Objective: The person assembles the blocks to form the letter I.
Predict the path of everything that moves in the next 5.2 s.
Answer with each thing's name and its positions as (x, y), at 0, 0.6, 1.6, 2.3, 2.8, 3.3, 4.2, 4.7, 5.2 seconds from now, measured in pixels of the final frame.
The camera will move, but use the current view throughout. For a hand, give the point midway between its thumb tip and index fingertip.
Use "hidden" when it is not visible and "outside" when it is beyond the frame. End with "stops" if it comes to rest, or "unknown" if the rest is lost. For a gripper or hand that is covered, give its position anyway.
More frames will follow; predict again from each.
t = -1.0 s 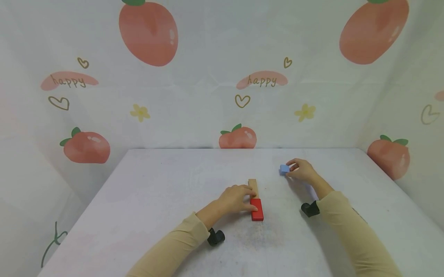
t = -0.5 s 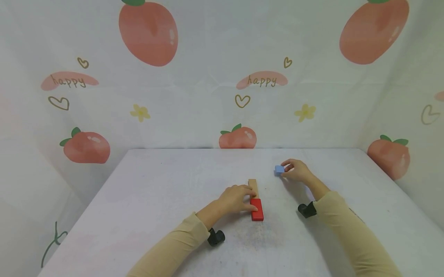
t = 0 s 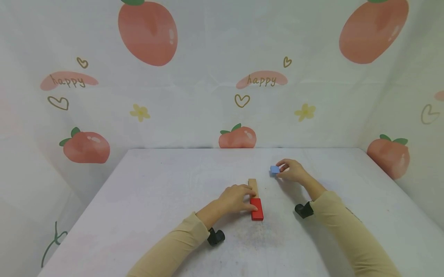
light blue cube block: (275, 171) (269, 172) (265, 172) (261, 172) (259, 172) (256, 172) (253, 172) stops
right hand: (276, 172) (271, 172) (266, 172) (262, 173) (260, 173) (257, 173) (254, 173) stops

